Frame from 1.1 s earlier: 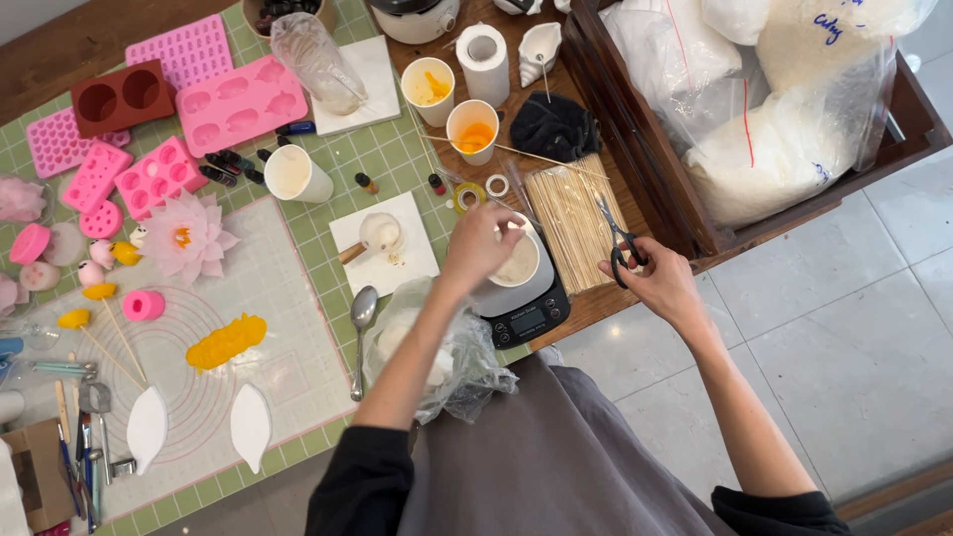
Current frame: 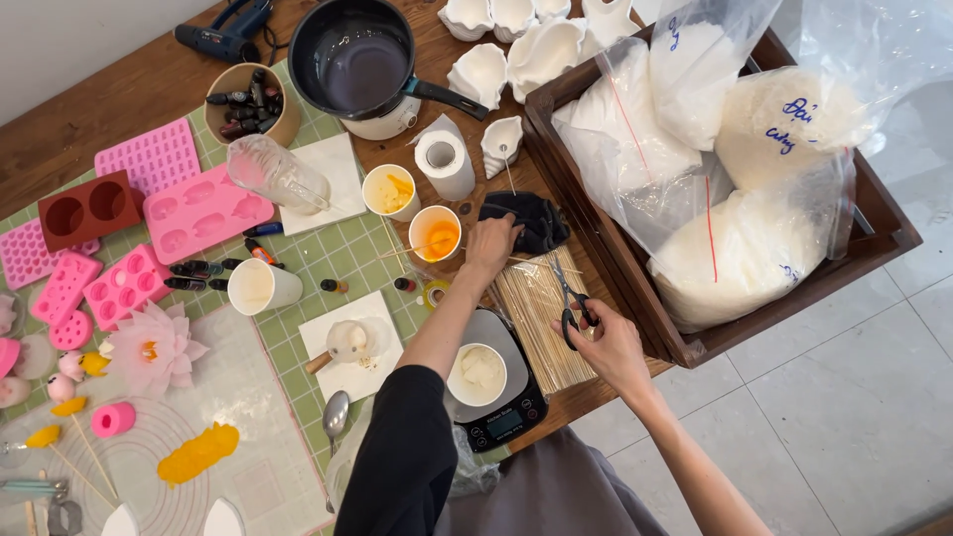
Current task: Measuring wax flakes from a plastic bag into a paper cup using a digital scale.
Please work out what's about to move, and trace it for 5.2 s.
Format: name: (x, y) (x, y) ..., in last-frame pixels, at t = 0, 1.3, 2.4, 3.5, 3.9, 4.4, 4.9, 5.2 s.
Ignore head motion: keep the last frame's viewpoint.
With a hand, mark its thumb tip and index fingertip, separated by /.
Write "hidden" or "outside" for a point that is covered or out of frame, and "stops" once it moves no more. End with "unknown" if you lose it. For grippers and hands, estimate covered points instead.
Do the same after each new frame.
black-handled scissors: (572, 304) (571, 300) (450, 343) (304, 407) (304, 404) (288, 442) stops
small clear plastic bag of wax chunks: (465, 467) (465, 467) (465, 467) (351, 523) (349, 516) outside (411, 465) (391, 488)
left hand: (519, 229)/(508, 229) (504, 229)/(494, 227) (254, 396)/(318, 387) outside outside outside (362, 470)/(362, 459) (348, 486)/(350, 479)
right hand: (556, 325)/(576, 309) (557, 318)/(572, 304) (450, 372)/(459, 359) (305, 426)/(320, 415) (297, 421)/(312, 406) (342, 472)/(347, 467) (486, 506)/(497, 496) (468, 520)/(462, 514)

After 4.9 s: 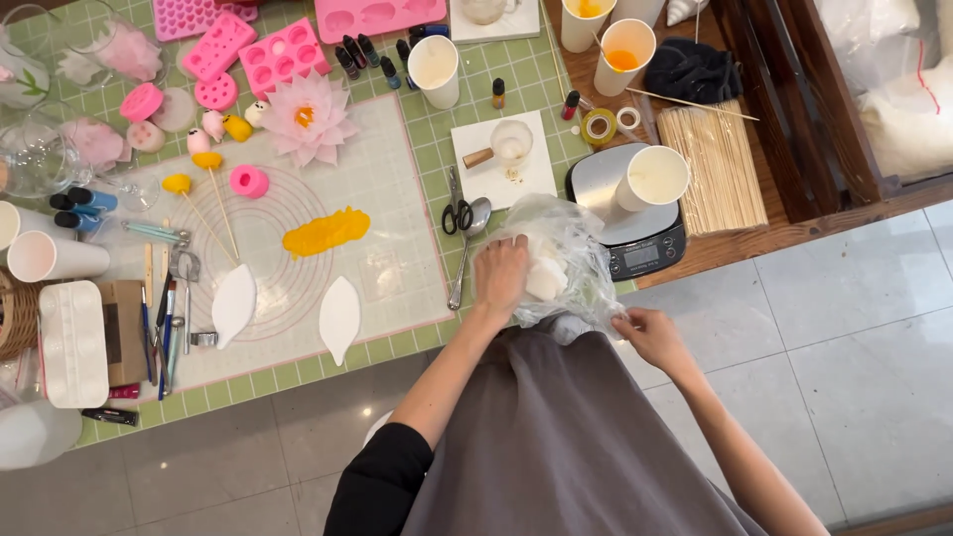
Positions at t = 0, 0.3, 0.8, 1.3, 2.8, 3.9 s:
small clear plastic bag of wax chunks: (554, 265) (554, 263) (536, 260) (542, 252) (548, 260) (548, 260)
left hand: (516, 253)/(517, 244) (496, 268)/(500, 261) (511, 263)/(503, 260) (516, 260)/(513, 255) (509, 301)/(499, 298) (528, 247)/(527, 237)
right hand: (614, 321)/(618, 320) (643, 290)/(627, 292) (549, 278)/(543, 266) (519, 278)/(511, 270) (562, 295)/(536, 286) (544, 296)/(564, 272)

